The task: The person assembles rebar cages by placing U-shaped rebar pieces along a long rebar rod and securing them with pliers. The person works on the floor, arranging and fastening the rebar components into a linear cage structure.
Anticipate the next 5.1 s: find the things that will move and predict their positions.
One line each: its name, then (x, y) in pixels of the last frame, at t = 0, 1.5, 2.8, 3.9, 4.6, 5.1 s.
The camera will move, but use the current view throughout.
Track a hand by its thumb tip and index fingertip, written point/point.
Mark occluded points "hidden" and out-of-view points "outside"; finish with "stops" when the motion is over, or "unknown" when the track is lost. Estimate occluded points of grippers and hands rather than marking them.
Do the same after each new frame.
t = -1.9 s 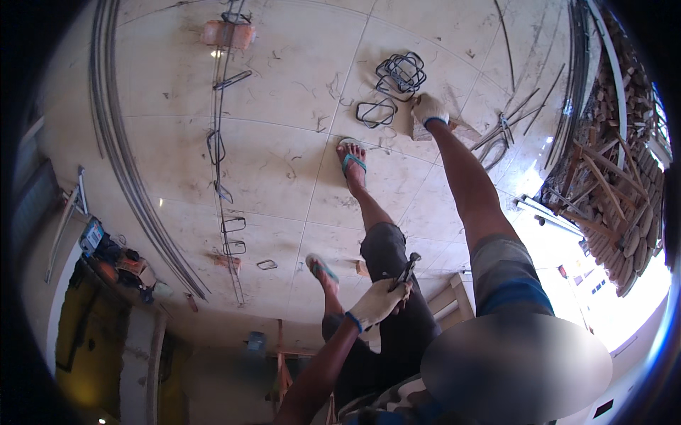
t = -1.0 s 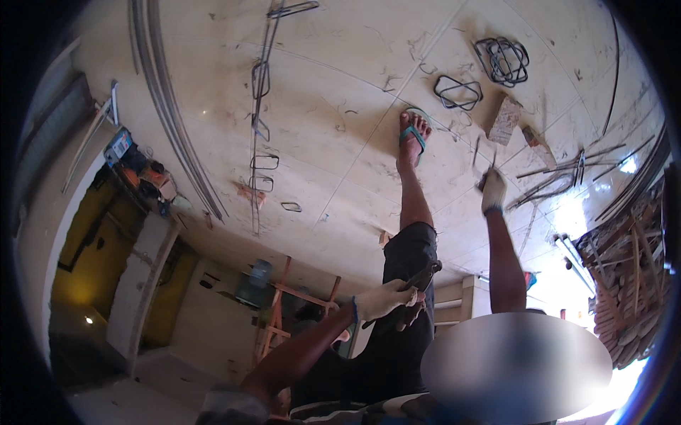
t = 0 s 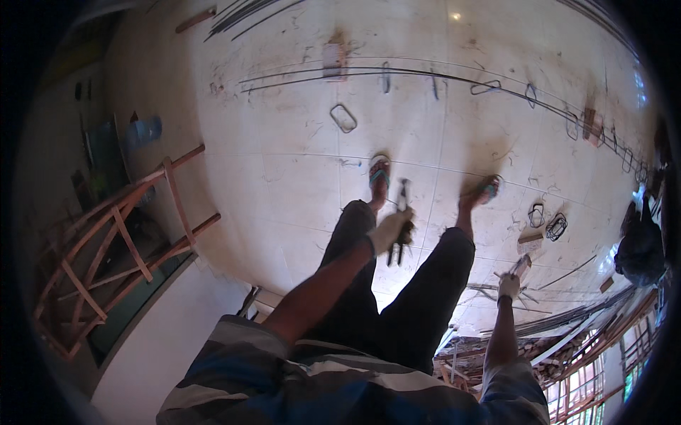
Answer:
steel tying pliers: (401, 220) (229, 148) (266, 98) (261, 93) (266, 94) (269, 94)
rectangular rebar stirrup: (520, 267) (251, 90) (309, 83) (345, 74) (329, 73) (329, 73)
pair of long rebar rods: (521, 96) (521, 96) (351, 58) (361, 54) (344, 55) (313, 54)
red clay brick: (334, 61) (334, 61) (334, 61) (334, 61) (334, 61) (350, 67)
left hand: (410, 208)/(412, 222) (225, 143)/(230, 144) (257, 92)/(260, 94) (252, 86)/(256, 90) (257, 87)/(263, 90) (260, 86)/(264, 90)
right hand: (505, 274)/(507, 275) (256, 102)/(257, 102) (315, 100)/(316, 96) (349, 88)/(353, 86) (333, 55)/(342, 45) (342, 42)/(354, 50)

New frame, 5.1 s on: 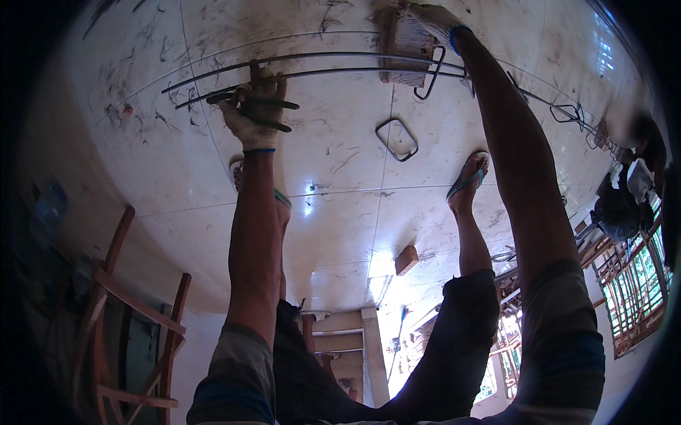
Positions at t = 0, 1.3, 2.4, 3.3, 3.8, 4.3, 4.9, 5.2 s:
steel tying pliers: (251, 106) (246, 109) (215, 240) (234, 223) (233, 214) (229, 218) (221, 218) (223, 214)
rectangular rebar stirrup: (430, 72) (400, 61) stops
rectangular rebar stirrup: (397, 139) (397, 139) (205, 150) (244, 89) (258, 78) (250, 86) (259, 80) (281, 56)
pair of long rebar rods: (527, 93) (530, 92) (535, 66) stops
red clay brick: (408, 48) (369, 56) stops
left hand: (222, 91)/(240, 100) (217, 93)/(238, 98) (198, 233)/(211, 232) (214, 211)/(228, 212) (213, 203)/(228, 200) (209, 208)/(223, 207) (200, 208)/(210, 203) (202, 195)/(218, 192)
right hand: (399, 2)/(405, 17) (402, 79)/(402, 75) (218, 154)/(225, 149) (247, 95)/(264, 93) (258, 60)/(261, 51) (255, 63)/(262, 59) (276, 55)/(279, 49) (293, 49)/(297, 32)

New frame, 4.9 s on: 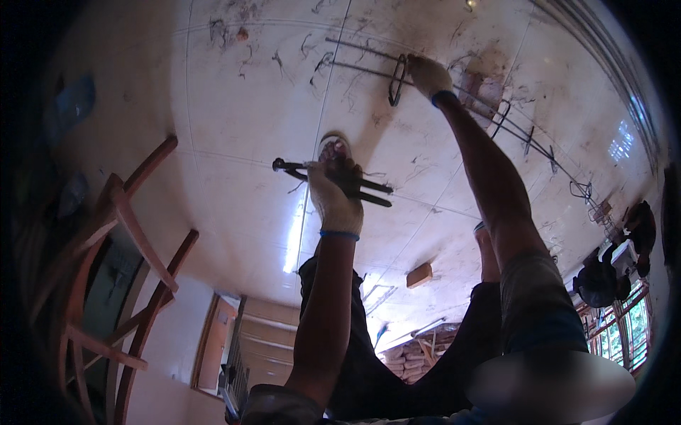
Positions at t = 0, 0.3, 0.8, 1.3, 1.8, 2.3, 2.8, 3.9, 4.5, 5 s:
steel tying pliers: (333, 178) (343, 175) (382, 262) (502, 331) (569, 292) (626, 260) (624, 283) (609, 303) (570, 340) (569, 333)
rectangular rebar stirrup: (398, 80) (447, 79) (434, 98) (434, 98) (434, 98) (434, 98) hidden hidden hidden hidden
left hand: (311, 161)/(330, 160) (326, 149)/(350, 153) (382, 236)/(388, 256) (543, 283)/(520, 312) (581, 275)/(562, 287) (624, 255)/(618, 261) (621, 282)/(619, 283) (607, 301)/(605, 305) (570, 334)/(568, 339) (571, 328)/(567, 332)
right hand: (410, 66)/(409, 62) (438, 73)/(445, 62) (475, 293)/(469, 289) (530, 301)/(527, 291) (495, 347)/(489, 342) (507, 347)/(500, 343) (541, 345)/(538, 339) (540, 337)/(539, 332) (540, 340)/(538, 337) (555, 334)/(553, 332)

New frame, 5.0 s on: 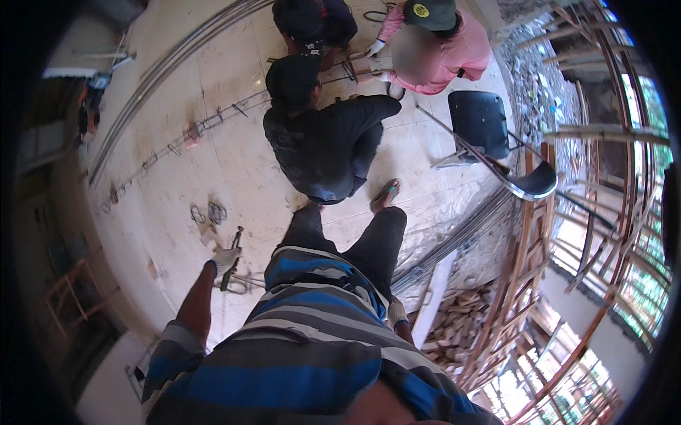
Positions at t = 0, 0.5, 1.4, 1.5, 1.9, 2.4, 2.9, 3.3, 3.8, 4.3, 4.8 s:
steel tying pliers: (231, 258) (311, 312) (357, 318) (358, 315) (369, 322) (353, 330) (353, 320) (392, 225) (423, 162) (399, 148) (381, 99)
left hand: (240, 249)/(237, 259) (315, 299)/(317, 312) (354, 304)/(361, 314) (356, 302)/(362, 313) (366, 310)/(374, 318) (353, 320)/(359, 327) (352, 310)/(359, 318) (402, 220)/(407, 228) (431, 155)/(427, 176) (389, 138)/(396, 146) (359, 113)/(358, 117)
right hand: (387, 296)/(383, 293) (467, 245)/(461, 248) (478, 225)/(473, 225) (480, 221)/(474, 221) (474, 204)/(470, 205) (450, 202)/(448, 207) (458, 200)/(454, 199) (446, 219)/(426, 195) (433, 184)/(434, 156) (406, 155)/(402, 151) (381, 107)/(379, 103)

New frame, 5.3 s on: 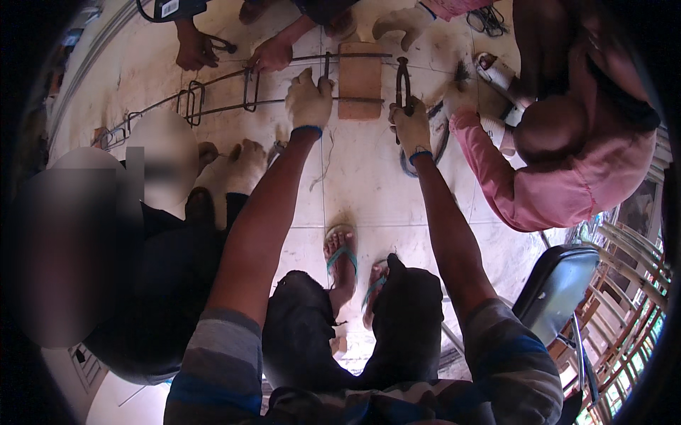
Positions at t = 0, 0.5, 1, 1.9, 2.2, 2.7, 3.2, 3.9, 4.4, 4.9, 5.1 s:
steel tying pliers: (402, 96) (410, 66) (411, 81) (409, 85) (416, 79) (409, 80) (420, 80) (404, 80) (420, 82) (404, 81) (404, 81)
left hand: (324, 78)/(309, 72) (321, 48)/(331, 54) (340, 53)/(344, 62) (336, 50)/(342, 62) (342, 48)/(348, 61) (340, 49)/(346, 60) (339, 50)/(343, 60) (340, 66)/(332, 59) (340, 60)/(331, 56) (332, 67)/(329, 56) (332, 67)/(330, 56)
right hand: (399, 108)/(405, 100) (378, 102)/(381, 87) (345, 98)/(341, 96) (397, 104)/(405, 90) (406, 98)/(423, 84) (408, 103)/(423, 85) (410, 99)/(428, 79) (406, 105)/(415, 82) (408, 100)/(420, 85) (410, 101)/(421, 82) (402, 104)/(415, 83)

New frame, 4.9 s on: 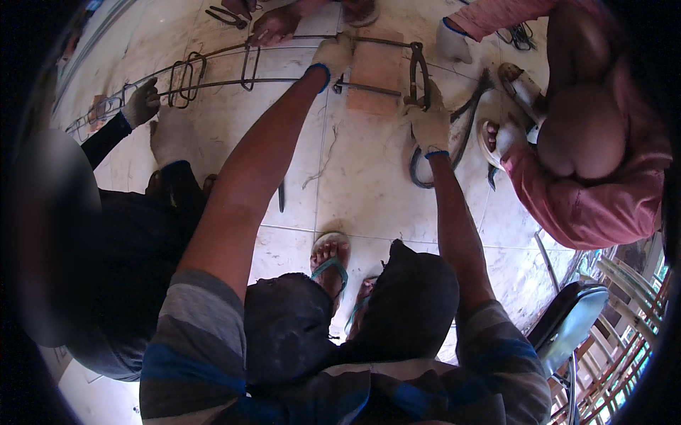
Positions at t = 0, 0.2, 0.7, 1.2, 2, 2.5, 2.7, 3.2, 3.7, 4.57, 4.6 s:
steel tying pliers: (418, 78) (418, 79) (422, 77) (435, 77) (429, 83) (430, 91) (421, 128) (416, 125) (405, 127) (398, 154) (399, 154)
pair of long rebar rods: (164, 83) (165, 82) (164, 81) (164, 82) (165, 83) (159, 82) (164, 81) (148, 89) (165, 80) stops
left hand: (341, 56)/(339, 43) (340, 55)/(340, 43) (341, 62)/(338, 43) (334, 59)/(340, 39) (349, 50)/(337, 45) (340, 52)/(338, 45) (356, 52)/(351, 46) (343, 52)/(340, 41) (349, 46)/(340, 43) (335, 28)/(339, 48) (332, 28)/(336, 49)
right hand: (422, 100)/(437, 82) (413, 104)/(430, 82) (414, 97)/(434, 77) (416, 99)/(432, 83) (416, 102)/(429, 86) (417, 111)/(434, 97) (405, 150)/(426, 131) (404, 151)/(425, 126) (402, 154)/(418, 131) (395, 179)/(410, 156) (392, 180)/(408, 157)

